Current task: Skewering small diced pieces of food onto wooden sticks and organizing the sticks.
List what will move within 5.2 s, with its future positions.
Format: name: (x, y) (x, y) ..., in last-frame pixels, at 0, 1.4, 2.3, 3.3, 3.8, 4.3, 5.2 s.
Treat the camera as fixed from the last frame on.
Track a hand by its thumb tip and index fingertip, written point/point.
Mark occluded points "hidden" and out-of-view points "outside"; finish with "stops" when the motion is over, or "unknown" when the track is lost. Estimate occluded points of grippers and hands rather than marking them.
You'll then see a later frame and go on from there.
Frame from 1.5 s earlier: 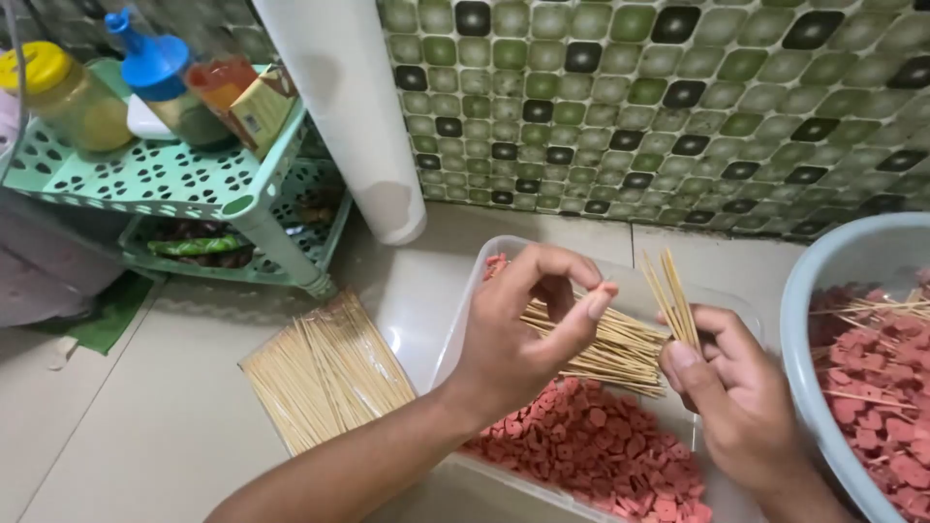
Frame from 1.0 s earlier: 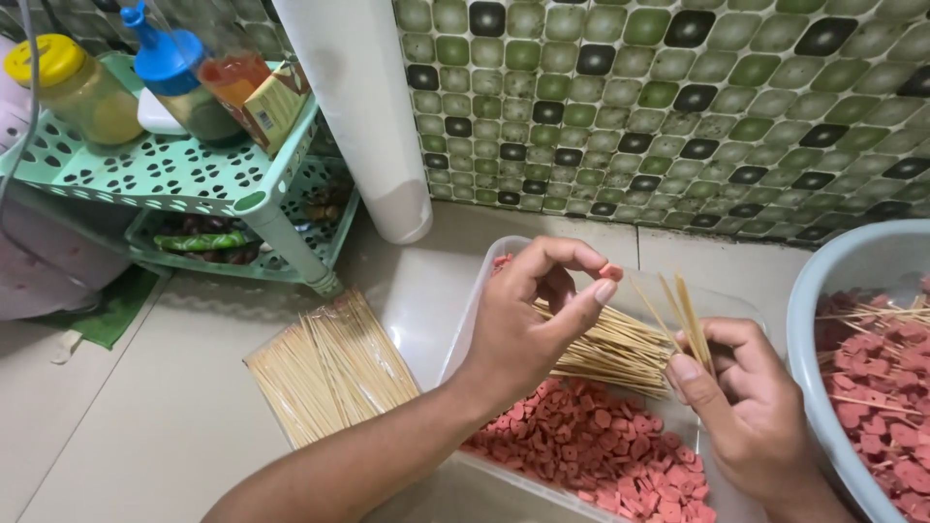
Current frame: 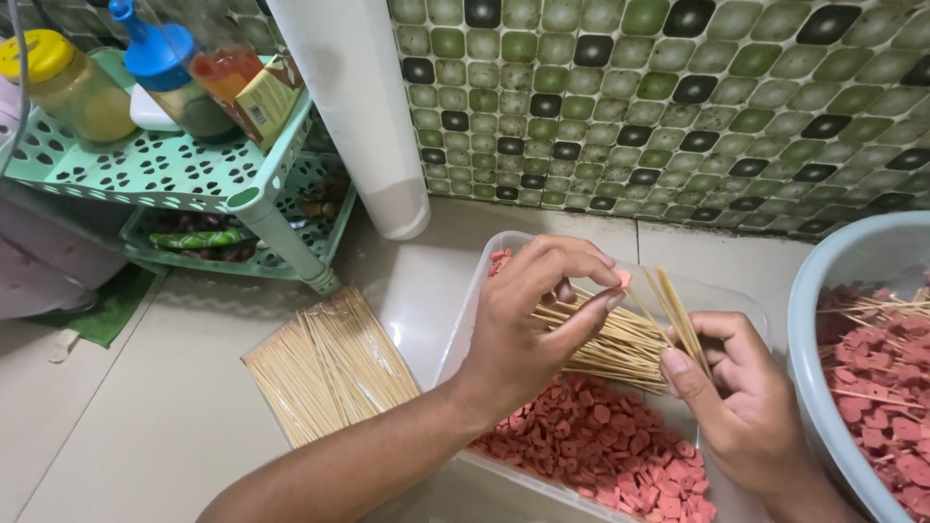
small bunch of wooden skewers: (682, 323) (541, 302) (550, 292) (613, 331) (626, 332) (649, 307) (688, 285)
left hand: (612, 299)/(614, 282) (639, 507)/(639, 476) (646, 492)/(640, 477) (638, 449)/(628, 446) (631, 449)/(648, 444) (658, 442)/(664, 429) (695, 432)/(694, 430)
right hand: (676, 368)/(677, 330) (558, 326)/(548, 317) (559, 311)/(553, 306) (640, 365)/(619, 347) (647, 358)/(629, 336) (669, 342)/(653, 331) (695, 330)/(678, 317)

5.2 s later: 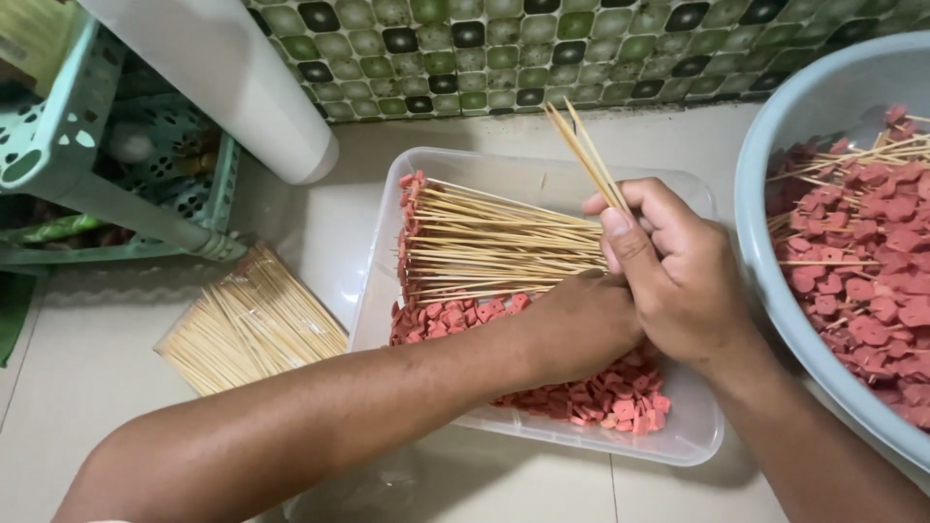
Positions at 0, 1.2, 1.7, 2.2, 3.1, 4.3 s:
small bunch of wooden skewers: (596, 171) (600, 183) (591, 212) (590, 212) (583, 210) (522, 222)
small pink food slice: hidden (501, 189) (463, 156) (481, 158) (482, 158) (449, 219)
left hand: (631, 330)/(632, 328) (500, 213)/(504, 172) (456, 177)/(465, 134) (469, 178)/(494, 150) (472, 181)/(496, 143) (568, 402)/(565, 382)
right hand: (608, 223)/(589, 211) (605, 231)/(577, 206) (593, 259)/(601, 224) (592, 257)/(599, 223) (590, 255)/(598, 220) (544, 250)/(526, 238)

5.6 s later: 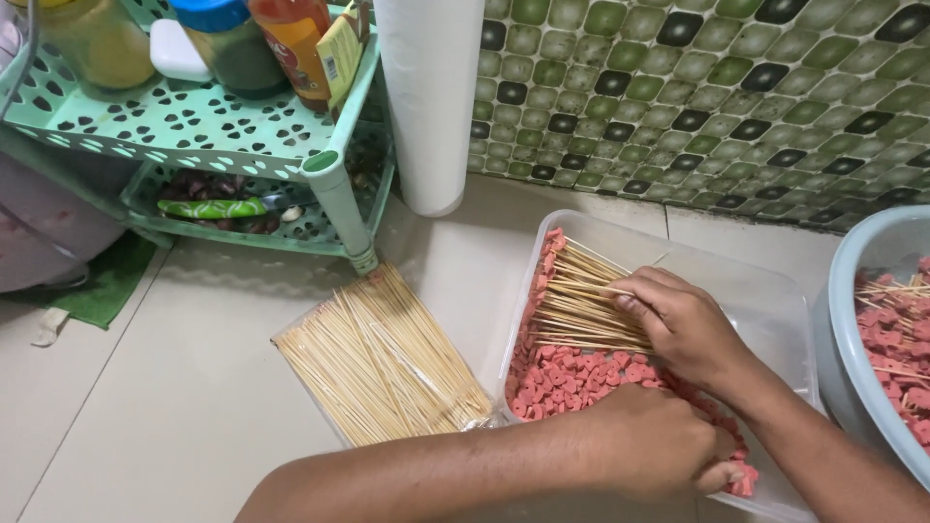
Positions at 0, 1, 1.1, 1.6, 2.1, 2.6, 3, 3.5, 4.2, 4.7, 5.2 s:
small bunch of wooden skewers: (607, 289) (709, 282) (709, 289) (746, 280) (787, 284) (786, 285) (785, 281) (794, 291) (782, 294) (768, 297) (770, 299)
small pink food slice: hidden hidden hidden hidden hidden hidden hidden hidden (766, 260) (761, 232) (751, 221)
left hand: (731, 473)/(706, 470) (725, 465)/(696, 455) (728, 456)/(702, 451) (710, 412)/(712, 404) (701, 407)/(708, 404) (695, 405)/(709, 405) (703, 414)/(696, 407) (711, 410)/(716, 397) (751, 268)/(776, 243) (752, 245)/(757, 206) (740, 234)/(748, 205)
right hand: (625, 305)/(609, 296) (730, 314)/(696, 300) (729, 322)/(696, 307) (763, 319)/(726, 304) (795, 324)/(763, 305) (792, 322)/(760, 304) (789, 323)/(758, 303) (787, 325)/(758, 304) (771, 328)/(788, 301) (762, 327)/(782, 305) (762, 332)/(772, 312)

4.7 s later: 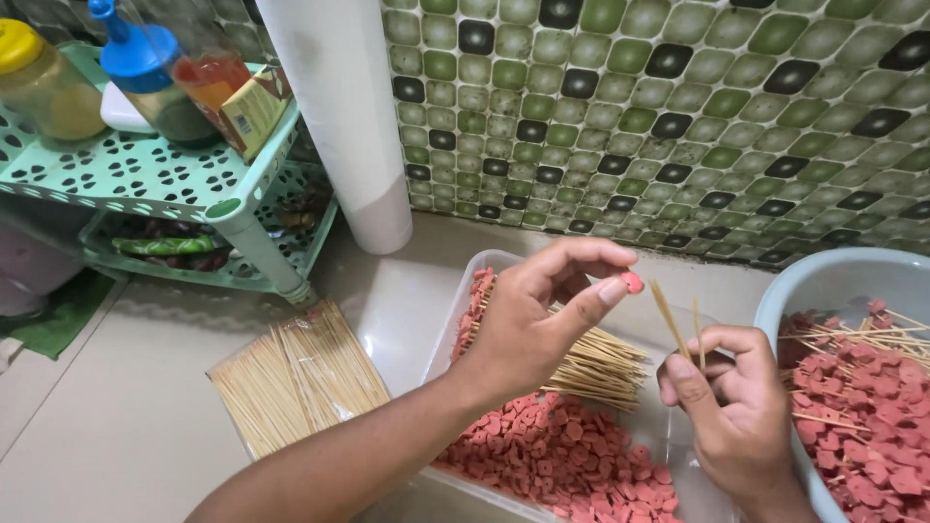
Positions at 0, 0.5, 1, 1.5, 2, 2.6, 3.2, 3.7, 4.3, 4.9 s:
small bunch of wooden skewers: (683, 341) (684, 344) (680, 344) (679, 345) (679, 346) (680, 322) (587, 329) (559, 316) (560, 311) (572, 303)
small pink food slice: (631, 283) (624, 273) (630, 280) (631, 282) (631, 283) (608, 281) hidden hidden hidden hidden
left hand: (621, 296)/(629, 258) (611, 285)/(625, 257) (616, 287)/(629, 260) (619, 291)/(633, 267) (622, 293)/(631, 266) (639, 398)/(665, 369) outside/(611, 514) outside/(603, 516) outside/(611, 520) outside/(622, 522)
right hand: (678, 372)/(696, 350) (677, 377)/(687, 357) (675, 377)/(681, 356) (676, 376)/(682, 355) (674, 377)/(680, 356) (668, 378)/(664, 345) (604, 362)/(586, 349) (567, 340)/(552, 335) (572, 334)/(552, 325) (587, 328)/(567, 305)

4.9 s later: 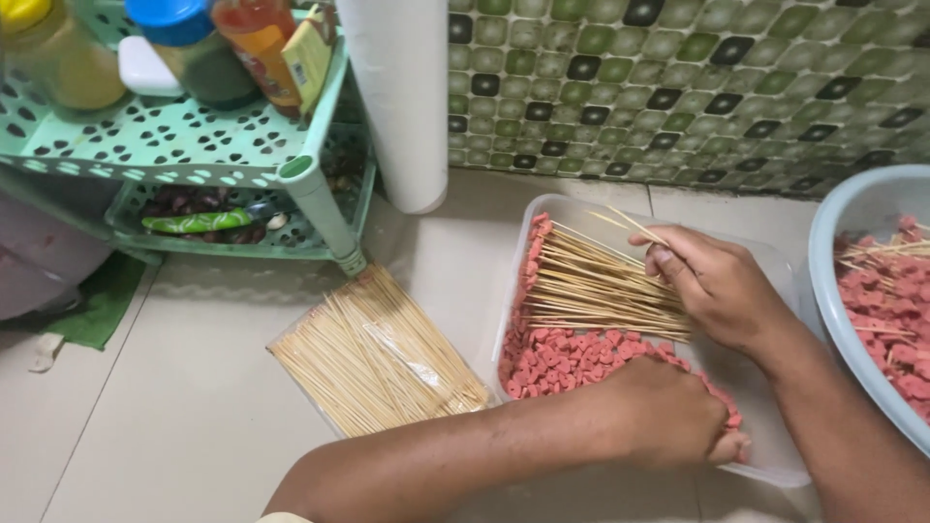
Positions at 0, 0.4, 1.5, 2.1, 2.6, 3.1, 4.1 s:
small bunch of wooden skewers: (645, 235) (671, 271) (655, 287) (656, 283) (688, 256) (757, 252) (749, 248)
left hand: (741, 445)/(702, 435) (694, 389)/(689, 380) (670, 396)/(674, 386) (675, 401)/(679, 394) (820, 385)/(838, 367) (716, 205)/(718, 175) (713, 203)/(710, 181)
right hand: (663, 258)/(638, 239) (697, 298)/(671, 271) (691, 307)/(667, 290) (692, 306)/(670, 281) (718, 284)/(699, 254) (757, 273)/(767, 254) (753, 276)/(763, 253)

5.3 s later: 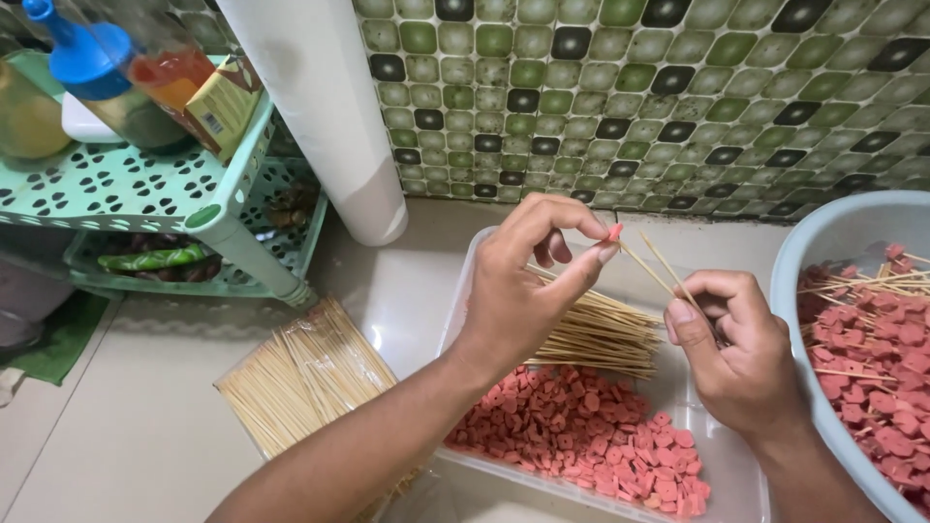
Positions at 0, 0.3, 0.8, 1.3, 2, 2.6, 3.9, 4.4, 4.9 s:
small bunch of wooden skewers: (673, 283) (673, 283) (672, 281) (600, 288) (553, 271) (542, 275) (586, 266) (620, 279) (663, 256)
small pink food slice: (613, 232) (620, 238) (564, 262) (531, 276) hidden hidden hidden hidden hidden
left hand: (605, 251)/(600, 239) (611, 261)/(608, 245) (594, 272)/(601, 252) (665, 505)/(657, 490) (645, 504)/(640, 498) (663, 506)/(649, 494) (674, 518)/(655, 502) (674, 486)/(659, 461) (648, 423)/(664, 417)
right hand: (677, 315)/(684, 292) (676, 314)/(684, 291) (676, 314)/(680, 295) (628, 316)/(605, 298) (574, 296)/(553, 283) (562, 297)/(544, 286) (604, 273)/(582, 255) (639, 301)/(608, 280) (675, 291)/(652, 280)

